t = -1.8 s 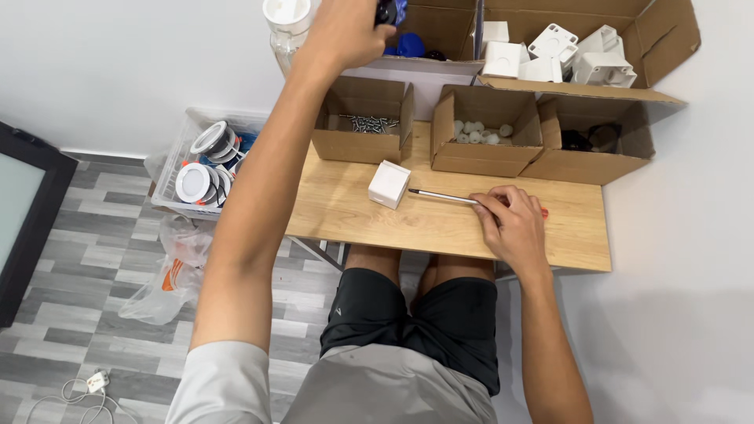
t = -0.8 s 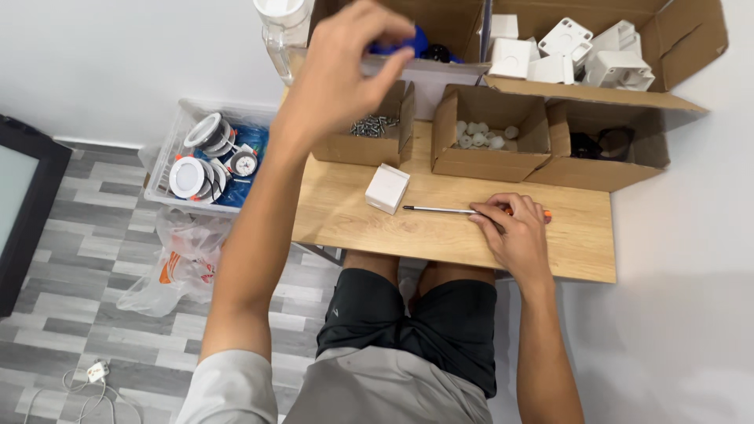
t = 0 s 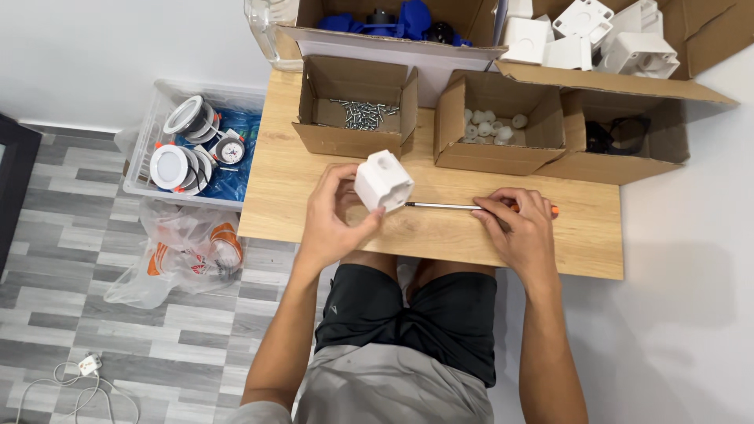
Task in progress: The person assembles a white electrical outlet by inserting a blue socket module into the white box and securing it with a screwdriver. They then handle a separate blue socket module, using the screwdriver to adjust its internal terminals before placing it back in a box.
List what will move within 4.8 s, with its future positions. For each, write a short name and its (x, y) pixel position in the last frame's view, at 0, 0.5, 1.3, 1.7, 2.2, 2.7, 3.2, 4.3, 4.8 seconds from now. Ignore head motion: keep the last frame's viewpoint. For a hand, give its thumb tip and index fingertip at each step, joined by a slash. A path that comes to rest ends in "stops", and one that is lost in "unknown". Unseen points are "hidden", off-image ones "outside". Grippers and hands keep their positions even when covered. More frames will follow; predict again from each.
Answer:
empty white outlet box: (383, 181) (434, 206) (438, 207) (435, 212) (441, 212) (443, 209) (436, 212) (439, 208) (441, 206)
left hand: (384, 210)/(365, 171) (437, 226)/(407, 203) (434, 222)/(424, 173) (430, 226)/(423, 201) (435, 223)/(430, 176) (441, 229)/(433, 196) (438, 233)/(431, 185) (433, 229)/(429, 177) (437, 233)/(433, 183)
right hand: (475, 211)/(475, 201) (459, 225)/(462, 188) (439, 234)/(462, 183) (452, 227)/(457, 176) (439, 238)/(463, 184) (458, 226)/(455, 178) (444, 240)/(456, 186) (437, 242)/(466, 175) (469, 216)/(460, 176)

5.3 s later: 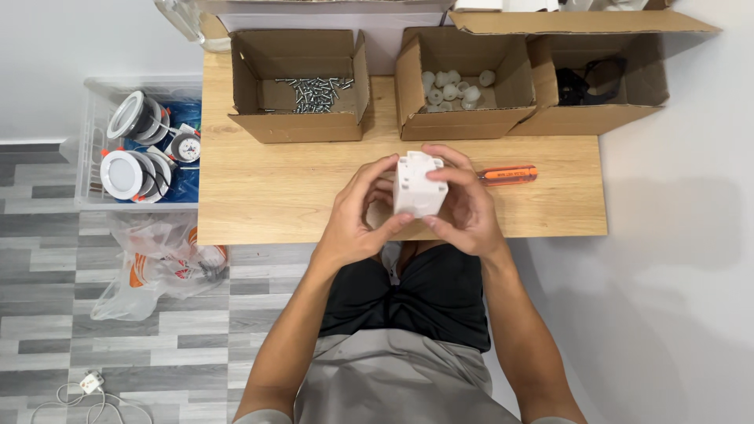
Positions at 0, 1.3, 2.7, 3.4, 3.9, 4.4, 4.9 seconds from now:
left hand: (411, 214)/(395, 156) (409, 212)/(403, 164) (399, 212)/(389, 159) (404, 213)/(405, 179) (371, 216)/(370, 193) (105, 233)/(119, 217) (244, 203)/(221, 187)
right hand: (422, 217)/(429, 172) (408, 226)/(420, 175) (411, 213)/(429, 152) outside (451, 44)/(459, 36) (368, 262)/(378, 260) (375, 261)/(385, 260)

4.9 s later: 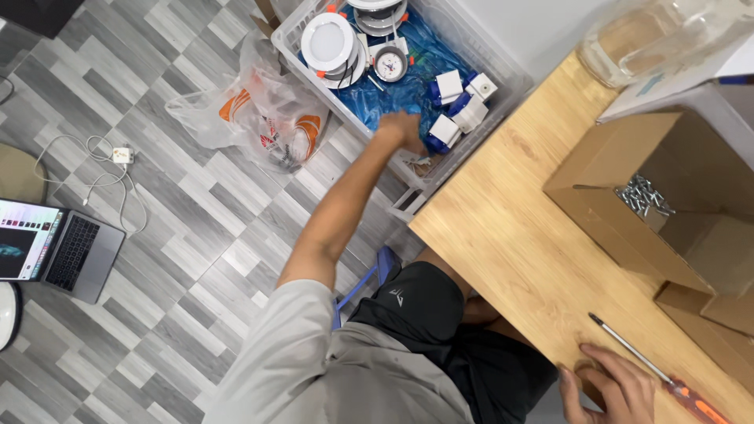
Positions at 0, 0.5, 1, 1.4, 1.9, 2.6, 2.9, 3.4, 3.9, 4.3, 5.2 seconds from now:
white outlet box with blue socket: hidden (425, 108) (579, 248) (630, 401) (624, 399) (621, 395) (619, 393) (630, 396) (625, 397) stops
small white threaded plastic cap: hidden hidden (578, 259) (633, 412) outside outside (637, 423) hidden hidden hidden hidden
left hand: (430, 156)/(418, 120) (440, 132)/(427, 95) (581, 296)/(587, 210) (616, 416)/(641, 362) (614, 416)/(632, 364) (612, 420)/(636, 368) (609, 417)/(634, 364) (613, 420)/(634, 362) (612, 422)/(641, 368) stops
right hand: (560, 362)/(575, 373) (571, 364)/(584, 377) (605, 407)/(617, 407) outside outside/(658, 419) outside/(638, 415) outside/(634, 418) outside outside outside outside

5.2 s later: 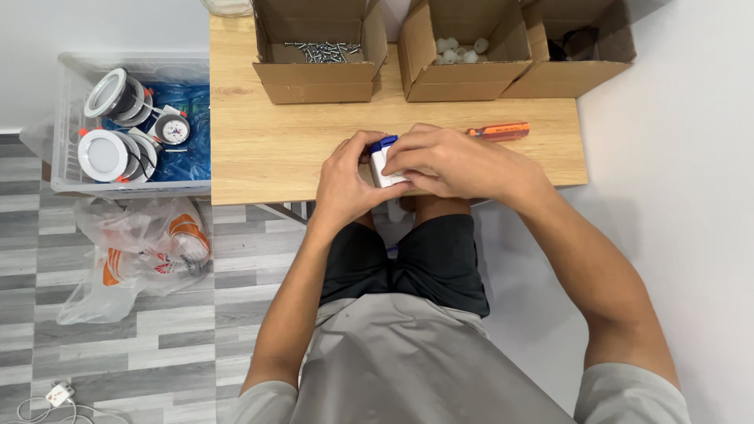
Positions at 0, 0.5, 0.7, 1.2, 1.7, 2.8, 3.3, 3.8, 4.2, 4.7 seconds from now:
white outlet box with blue socket: (386, 161) (391, 162) (397, 159) (397, 165) (393, 153) (376, 136) (382, 134) stops
small white threaded plastic cap: hidden (409, 165) (435, 126) (515, 42) hidden hidden hidden hidden hidden hidden
orange-handled screwdriver: (471, 133) (471, 133) (471, 133) (471, 133) (471, 133) (493, 158) (487, 156) stops
left hand: (413, 185)/(386, 137) (413, 187)/(387, 135) (417, 188)/(390, 135) (411, 193)/(396, 135) (399, 172)/(395, 129) (400, 153)/(388, 118) (406, 152)/(393, 118) stops
right hand: (402, 178)/(396, 177) (411, 178)/(406, 168) (429, 140)/(437, 133) (490, 47)/(512, 40) (508, 16)/(496, 3) (532, 162)/(531, 152) (523, 161)/(524, 152) (521, 157)/(515, 153) (518, 163)/(523, 166) (518, 159)/(516, 150)

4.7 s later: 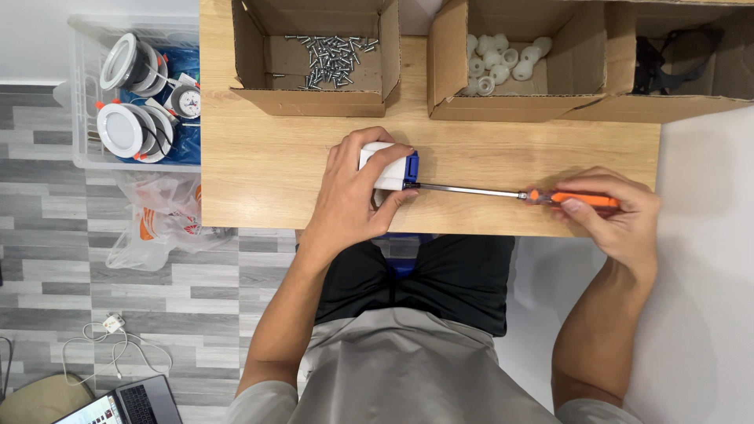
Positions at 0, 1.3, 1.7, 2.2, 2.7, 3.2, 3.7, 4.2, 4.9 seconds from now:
right hand: (563, 199)/(564, 187) (586, 184)/(553, 193) (562, 204)/(574, 194) (568, 197)/(562, 189) (558, 220)/(569, 173) (564, 215)/(584, 195) (574, 209)/(583, 193) (580, 203)/(570, 189) (578, 220)/(580, 209)

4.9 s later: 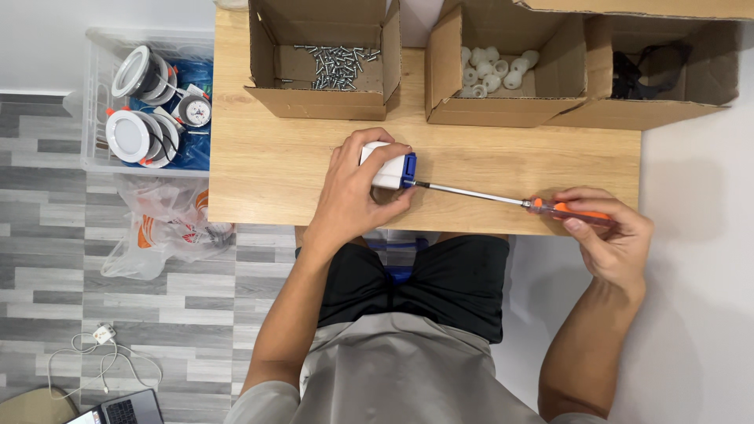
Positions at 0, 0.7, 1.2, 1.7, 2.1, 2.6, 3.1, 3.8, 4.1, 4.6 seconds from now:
white outlet box with blue socket: (390, 166) (390, 167) (390, 167) (403, 163) (405, 163) (406, 163) (407, 166) (404, 172) stops
orange-handled screwdriver: (522, 203) (545, 189) (557, 176) (557, 176) (542, 191) (524, 190) (521, 192) (514, 205) stops
left hand: (411, 190)/(407, 151) (395, 138)/(394, 128) (407, 151)/(410, 110) (414, 188)/(419, 155) (426, 189)/(421, 140) (425, 188)/(427, 150) (425, 190)/(427, 157) (422, 193)/(425, 163) stops
right hand: (568, 220)/(570, 209) (602, 209)/(603, 195) (604, 210)/(618, 190) (630, 191)/(631, 184) (610, 200)/(610, 195) (588, 196)/(587, 192) (599, 188)/(572, 199) (564, 213)/(554, 213) (557, 222)/(566, 201) (566, 210)/(558, 207)

